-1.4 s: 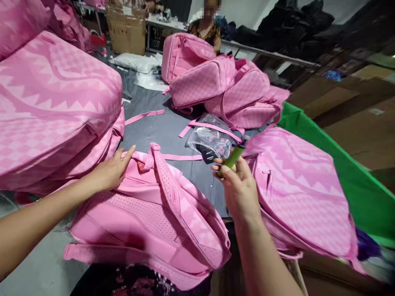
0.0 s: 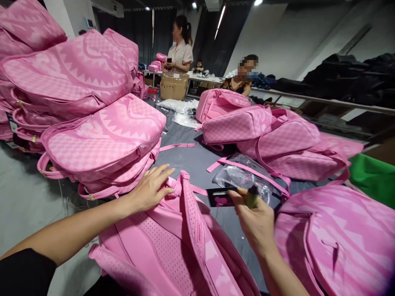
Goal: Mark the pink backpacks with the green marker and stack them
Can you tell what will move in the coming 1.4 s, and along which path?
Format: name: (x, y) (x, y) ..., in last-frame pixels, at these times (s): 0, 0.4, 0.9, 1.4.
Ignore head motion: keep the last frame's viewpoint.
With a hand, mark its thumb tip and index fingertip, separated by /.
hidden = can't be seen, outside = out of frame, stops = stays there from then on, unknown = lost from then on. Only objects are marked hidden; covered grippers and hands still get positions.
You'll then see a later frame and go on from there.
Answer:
pink backpack: (170, 247) (169, 256) (169, 256) (171, 251)
green marker: (252, 197) (206, 211) (186, 211) (156, 209)
black card with pink logo: (221, 197) (178, 201) (166, 201) hidden
left hand: (171, 189)/(174, 170) (175, 193)/(172, 197) (152, 201)/(154, 200) (142, 207)/(139, 184)
right hand: (229, 191)/(229, 191) (183, 208)/(183, 206) (178, 207)/(173, 205) (161, 209)/(162, 212)

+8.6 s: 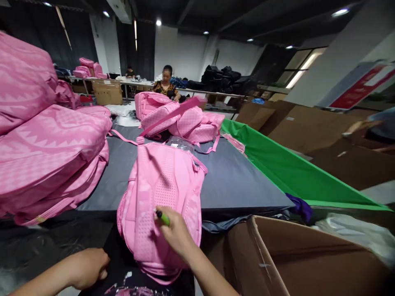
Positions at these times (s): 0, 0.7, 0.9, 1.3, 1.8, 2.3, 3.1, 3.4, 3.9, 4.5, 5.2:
pink backpack: (162, 201) (161, 192) (156, 196) (145, 194) (151, 200) (149, 187) (146, 185) (146, 184) (146, 183) (145, 180) (144, 180)
green marker: (163, 217) (194, 193) (198, 194) (193, 205) (190, 210) (199, 195) (201, 193) (194, 196) (194, 193) (192, 190) (192, 189)
left hand: (131, 254)/(126, 255) (157, 230)/(160, 211) (144, 238)/(149, 222) (182, 197)/(178, 184) (176, 167)/(166, 162) (177, 195)/(174, 187) (174, 192)/(172, 194) stops
right hand: (161, 224)/(150, 216) (186, 193)/(192, 188) (189, 189)/(190, 194) (181, 200)/(184, 205) (181, 206)/(181, 207) (190, 194)/(195, 190) (191, 189)/(190, 193) (181, 192)/(182, 194) (181, 190)/(181, 193) stops

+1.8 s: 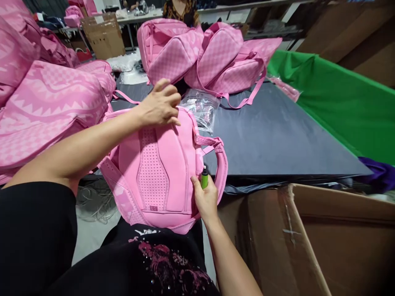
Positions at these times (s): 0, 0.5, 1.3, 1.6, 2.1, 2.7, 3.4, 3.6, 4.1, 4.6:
pink backpack: (157, 169) (156, 155) (151, 152) (151, 151) (151, 150) (150, 147) (149, 146) (149, 146) (152, 147) (152, 144)
green marker: (204, 178) (218, 162) (221, 160) (211, 163) (211, 159) (208, 156) (210, 155) (210, 156) (211, 156) (207, 156)
left hand: (186, 128)/(174, 123) (190, 162)/(186, 153) (185, 159)/(183, 161) stops
right hand: (193, 175)/(194, 175) (206, 161)/(214, 155) (207, 156)/(205, 160) (194, 159)/(195, 161) (194, 157)/(194, 160) (191, 155)/(192, 160) (192, 155)/(192, 160) (192, 155)/(192, 159) (191, 155)/(192, 160) (191, 157)/(192, 160)

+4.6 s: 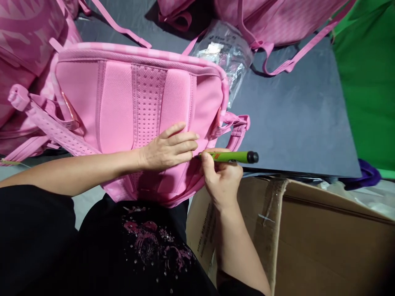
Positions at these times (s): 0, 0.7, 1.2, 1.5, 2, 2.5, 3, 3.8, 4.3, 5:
pink backpack: (145, 122) (146, 125) (146, 134) (142, 137) (143, 172) (180, 233) (176, 201) (179, 186) (175, 178) (180, 176)
green marker: (230, 156) (226, 161) (225, 161) (233, 164) (232, 211) (190, 211) (184, 215) (206, 162) (186, 124) (188, 134)
left hand: (188, 154)/(189, 154) (191, 155)/(189, 154) (191, 154)/(189, 153) (189, 156)/(187, 154) (189, 142)/(186, 139) (150, 179)/(148, 180) (162, 144)/(175, 114) (166, 145)/(181, 109) (160, 142)/(170, 105) (156, 139)/(169, 106)
right hand: (203, 154)/(201, 155) (202, 158)/(202, 156) (203, 156)/(201, 156) (211, 156)/(207, 153) (217, 182)/(224, 167) (180, 195)/(169, 197) (170, 194)/(165, 196) (187, 159)/(185, 141) (172, 144)/(176, 116) (173, 141)/(183, 114)

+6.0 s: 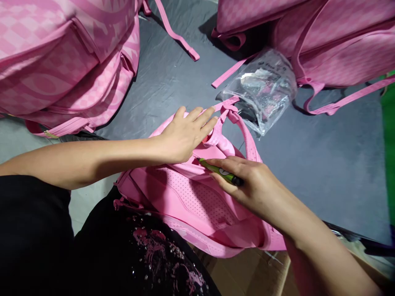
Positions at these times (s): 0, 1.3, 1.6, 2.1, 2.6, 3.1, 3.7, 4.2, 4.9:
pink backpack: (201, 191) (199, 189) (197, 190) (208, 197) (215, 210) (214, 204) (214, 197) stops
green marker: (221, 172) (215, 171) (210, 171) (216, 176) (206, 175) (204, 171) (184, 160) (184, 158) (188, 157)
left hand: (192, 147)/(216, 118) (189, 144)/(215, 118) (189, 143)/(214, 117) (169, 154)/(217, 119) (171, 146)/(218, 120) (161, 144)/(195, 103) (162, 143)/(191, 103) (160, 141)/(193, 102) (162, 143)/(192, 104)
right hand: (210, 171)/(199, 164) (205, 171)/(196, 163) (205, 172)/(196, 162) (209, 175)/(197, 166) (200, 174)/(191, 166) (195, 169)/(188, 160) (178, 161)/(171, 151) (179, 162)/(171, 150) (184, 161)/(174, 148)

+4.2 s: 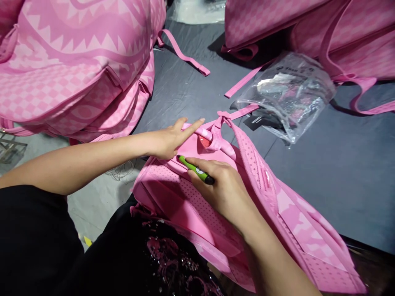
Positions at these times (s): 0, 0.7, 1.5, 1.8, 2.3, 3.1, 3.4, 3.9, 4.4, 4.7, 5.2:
pink backpack: (231, 214) (230, 215) (195, 166) (220, 200) (215, 196) (197, 176) (199, 175) (200, 177) (198, 174) stops
left hand: (172, 152)/(203, 116) (175, 155)/(203, 118) (171, 160)/(201, 120) (168, 156)/(201, 120) (171, 157)/(203, 120) (169, 160)/(202, 120) stops
right hand: (190, 173)/(182, 161) (196, 172)/(185, 159) (193, 171)/(179, 160) (198, 172)/(184, 160) (193, 172)/(181, 160) (193, 169)/(182, 158) (189, 170)/(179, 160) (191, 163)/(192, 166) (189, 163)/(188, 165) (190, 164)/(188, 166) (189, 164)/(184, 163)

